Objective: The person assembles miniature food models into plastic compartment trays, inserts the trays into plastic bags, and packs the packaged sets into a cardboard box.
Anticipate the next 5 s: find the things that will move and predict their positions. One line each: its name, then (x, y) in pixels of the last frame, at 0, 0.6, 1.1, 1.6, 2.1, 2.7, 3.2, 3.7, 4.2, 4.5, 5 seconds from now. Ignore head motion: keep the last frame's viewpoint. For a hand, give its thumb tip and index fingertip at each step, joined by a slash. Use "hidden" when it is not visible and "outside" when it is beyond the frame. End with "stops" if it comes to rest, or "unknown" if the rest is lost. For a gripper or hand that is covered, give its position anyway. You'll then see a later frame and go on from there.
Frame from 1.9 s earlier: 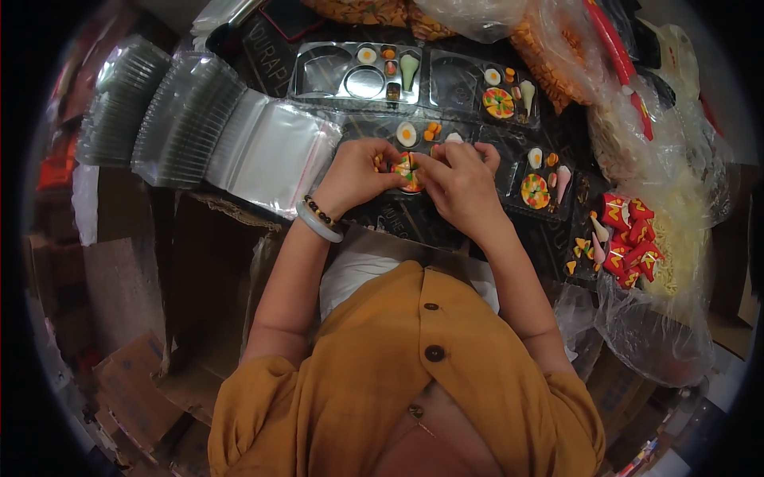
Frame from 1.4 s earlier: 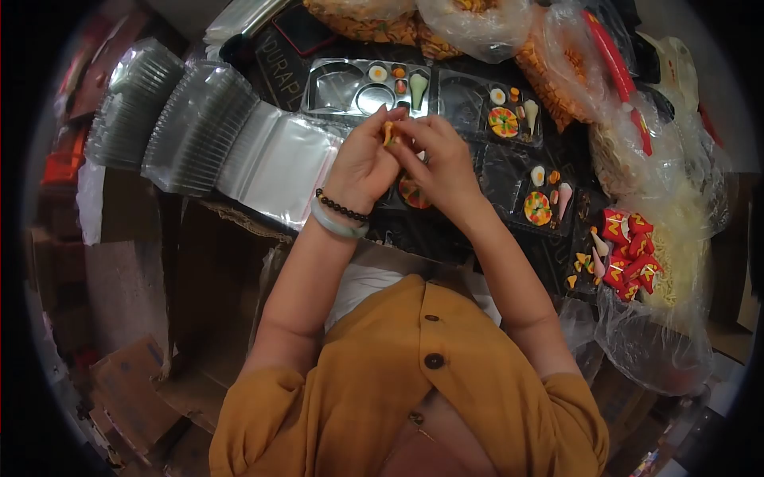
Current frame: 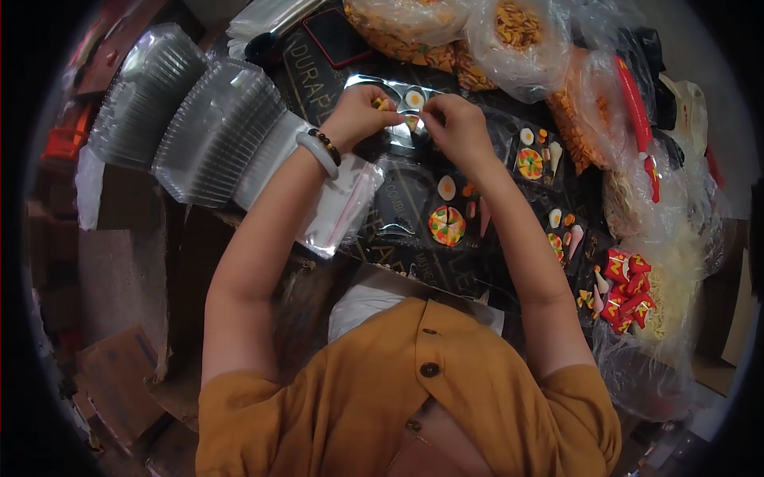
bunch of miniature pizza slices: (381, 104) (397, 113) (399, 107) (393, 119) (408, 121) (411, 122) (399, 117) (409, 118) stops
left hand: (405, 120)/(394, 113) (405, 120)/(405, 115) (415, 114)/(406, 92) (395, 124)/(394, 112) (398, 124)/(400, 111) (395, 124)/(395, 120) (394, 80)/(415, 103) (397, 110)/(400, 107) (400, 125)/(399, 116) stops
right hand: (420, 114)/(424, 111) (427, 128)/(424, 122) (412, 116)/(412, 105) (412, 123)/(416, 119) (421, 118)/(425, 118) (428, 135)/(430, 134) (408, 119)/(408, 112) (421, 122)/(421, 117) (426, 132)/(427, 127) (418, 138)/(417, 134) (427, 140)/(416, 134)

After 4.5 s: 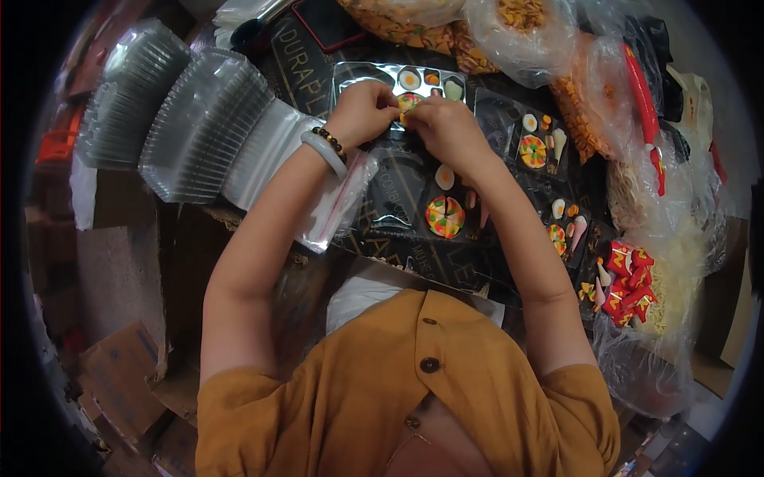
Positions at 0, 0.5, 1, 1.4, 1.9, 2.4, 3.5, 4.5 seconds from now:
bunch of miniature pizza slices: (408, 109) (407, 108) (405, 109) (409, 108) (411, 110) (410, 110) (436, 107) (436, 107)
red miniature fries carton: hidden hidden hidden hidden hidden hidden (628, 261) (405, 194)
left hand: (396, 111)/(390, 105) (394, 111)/(393, 107) (400, 95)/(402, 70) (412, 102)/(407, 66) (398, 114)/(396, 107) (402, 115)/(396, 102) (453, 135)/(470, 95) (403, 255)/(376, 186)
right hand: (415, 124)/(413, 119) (424, 126)/(412, 120) (427, 103)/(421, 93) (417, 101)/(415, 99) (436, 133)/(419, 120) (435, 131)/(429, 121) (639, 268)/(643, 264) (419, 207)/(425, 195)

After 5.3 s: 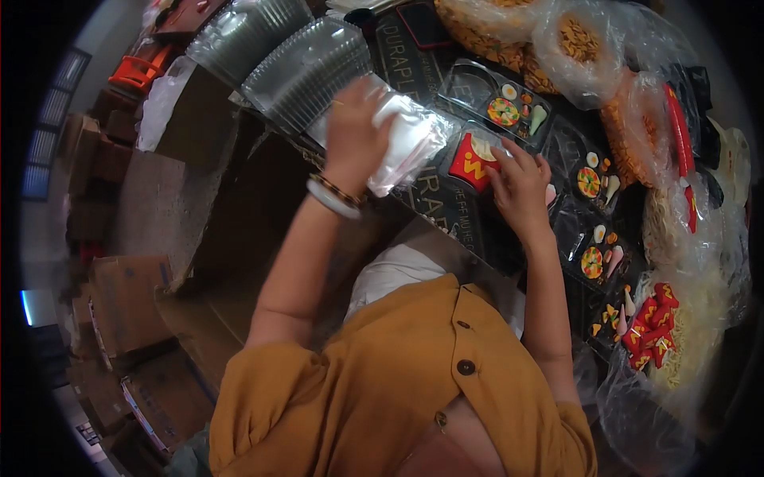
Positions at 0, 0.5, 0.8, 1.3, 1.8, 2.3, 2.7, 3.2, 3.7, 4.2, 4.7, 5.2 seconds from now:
clear compartment tray with miniature foods and pink cone: (499, 176) (499, 176) (499, 176) (499, 176) (499, 176) (499, 176) (499, 176) (499, 176) (499, 176) (491, 179) (464, 171) (435, 163)
red miniature fries carton: (475, 161) (475, 161) (475, 161) (475, 161) (475, 161) (475, 161) (475, 161) (475, 161) (475, 161) (464, 170) (431, 154) (397, 140)
clear plastic tray lid: hidden hidden (316, 58) (448, 84) (502, 162) (496, 170) (497, 172) (497, 172) (497, 172) (492, 175) (464, 167) (436, 159)
left hand: (395, 117)/(383, 91) (312, 64)/(302, 68) (308, 68)/(302, 68) (411, 81)/(437, 62) (480, 139)/(482, 115) (464, 150)/(456, 135) (398, 172)/(400, 146) (400, 141)/(391, 144) (388, 139)/(390, 121) (370, 139)/(379, 112) (369, 147)/(389, 105) (400, 182)/(428, 136)
right hand: (492, 171)/(493, 154) (524, 238)/(542, 211) (529, 250)/(561, 216) (579, 240)/(609, 218) (491, 219)/(515, 158) (481, 213)/(503, 151) (474, 204)/(491, 146) (473, 205)/(490, 147) (475, 204)/(491, 148) (478, 204)/(485, 147) unknown

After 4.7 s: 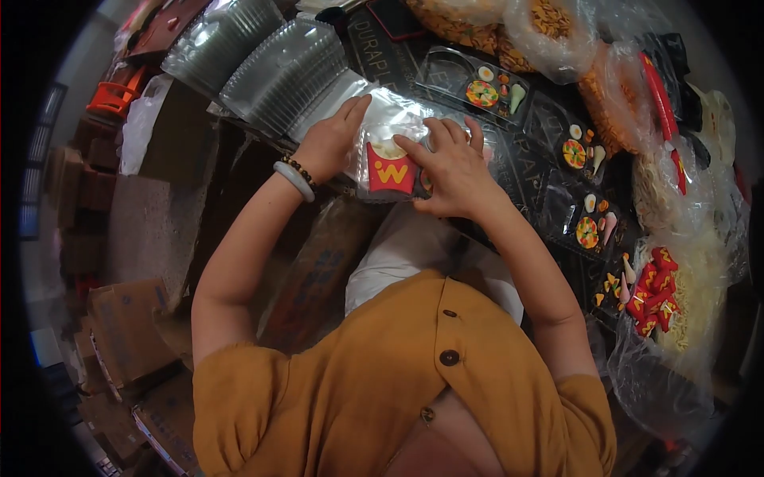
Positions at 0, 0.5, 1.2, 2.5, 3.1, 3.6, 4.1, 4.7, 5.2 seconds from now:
clear compartment tray with miniature foods and pink cone: (448, 154) (419, 149) (441, 182) (469, 237) (465, 249) (463, 279) (438, 257) stops
red miniature fries carton: (413, 140) (379, 130) (416, 157) (453, 264) (448, 272) (419, 269) (414, 250) stops
red miniature fries carton: hidden hidden hidden hidden hidden hidden hidden (654, 268) (562, 201)
clear plastic tray lid: (448, 150) (419, 146) (441, 179) (469, 237) (464, 248) (463, 279) (438, 257) stops
clear self-seal plastic bag: (380, 137) (378, 130) (444, 184) (473, 224) (466, 247) (465, 278) (438, 257) stops
left hand: (351, 141)/(367, 97) (386, 172)/(410, 123) (465, 266)/(528, 234) (465, 163)/(481, 160) (443, 210)/(453, 201) (486, 314)/(509, 311) (432, 169)/(429, 148) (280, 67)/(273, 72) (261, 80)/(269, 64)

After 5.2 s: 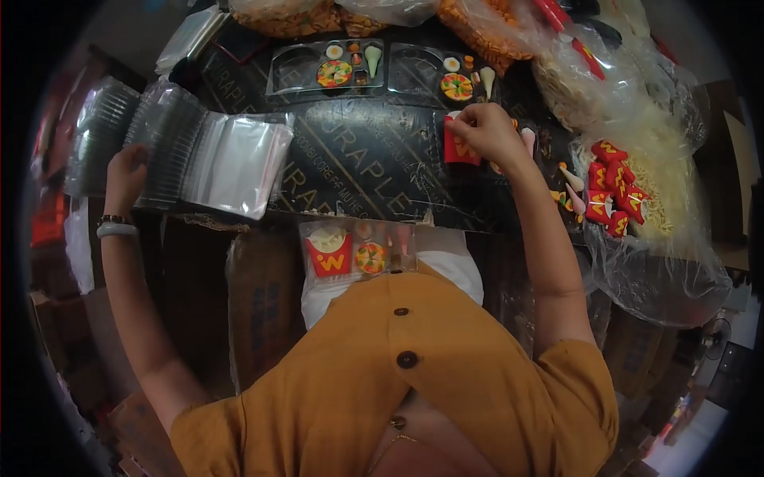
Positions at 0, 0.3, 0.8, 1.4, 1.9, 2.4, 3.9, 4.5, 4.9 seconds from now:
clear compartment tray with miniature foods and pink cone: (492, 143) (488, 142) (409, 145) (411, 146) (411, 146) (411, 146) (424, 161) (406, 157) (390, 156)
red miniature fries carton: (461, 140) (466, 136) (379, 139) (380, 145) (380, 145) (380, 145) (399, 154) (370, 156) (355, 157)
clear plastic tray lid: (149, 149) (105, 129) (323, 131) (398, 137) (404, 141) (410, 137) (420, 157) (407, 153) (391, 152)
left hand: (139, 162)/(141, 144) (97, 153)/(89, 130) (306, 121)/(319, 98) (376, 134)/(385, 121) (366, 143)/(349, 114) (362, 126)/(347, 108) (392, 161)/(364, 123) (277, 178)/(262, 154) (262, 169)/(255, 173)
right hand: (451, 132)/(460, 133) (472, 185)/(473, 175) (432, 163)/(435, 156) (413, 194)/(405, 116) (432, 192)/(417, 118) (443, 186)/(417, 115) (433, 208)/(436, 139) (389, 194)/(377, 134) unknown

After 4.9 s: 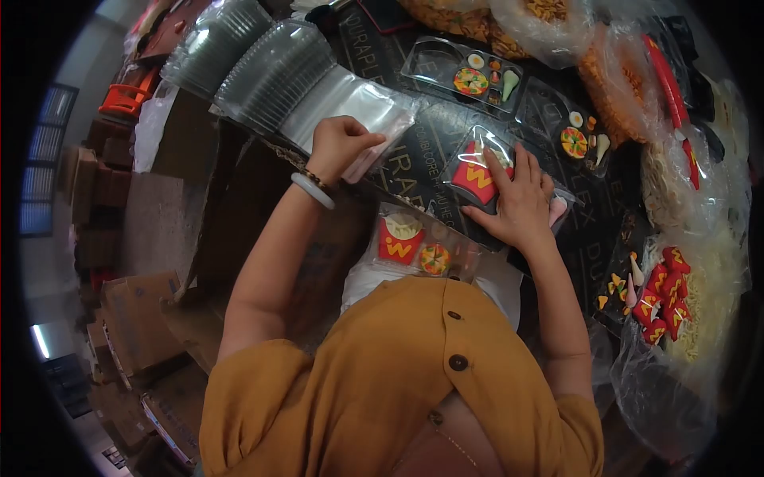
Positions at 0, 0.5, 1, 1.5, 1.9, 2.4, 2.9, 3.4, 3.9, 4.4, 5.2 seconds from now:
clear compartment tray with miniature foods and pink cone: (500, 182) (484, 174) (442, 170) (410, 152) (406, 148) (405, 178) (433, 248) (443, 224) (443, 222) (443, 232) (447, 272)
red miniature fries carton: (470, 169) (453, 162) (409, 164) (376, 147) (371, 130) (376, 158) (411, 287) (428, 256) (426, 252) (427, 265) (419, 261)
clear plastic tray lid: (500, 178) (484, 169) (444, 166) (412, 149) (408, 146) (407, 175) (434, 244) (443, 224) (444, 222) (444, 231) (446, 268)
clear self-seal plastic bag: (351, 119) (355, 121) (356, 126) (369, 123) (390, 136) (406, 176) (442, 221) (444, 207) (448, 208) (444, 229) (445, 266)
left hand: (375, 140)/(365, 140) (353, 143)/(372, 121) (336, 133)/(347, 108) (343, 150)/(373, 118) (357, 174)/(393, 122) (463, 255)/(516, 218) (410, 134)/(409, 130) (434, 133)/(446, 127) (426, 133)/(439, 129) (401, 156)/(415, 151) (403, 244)/(384, 214)

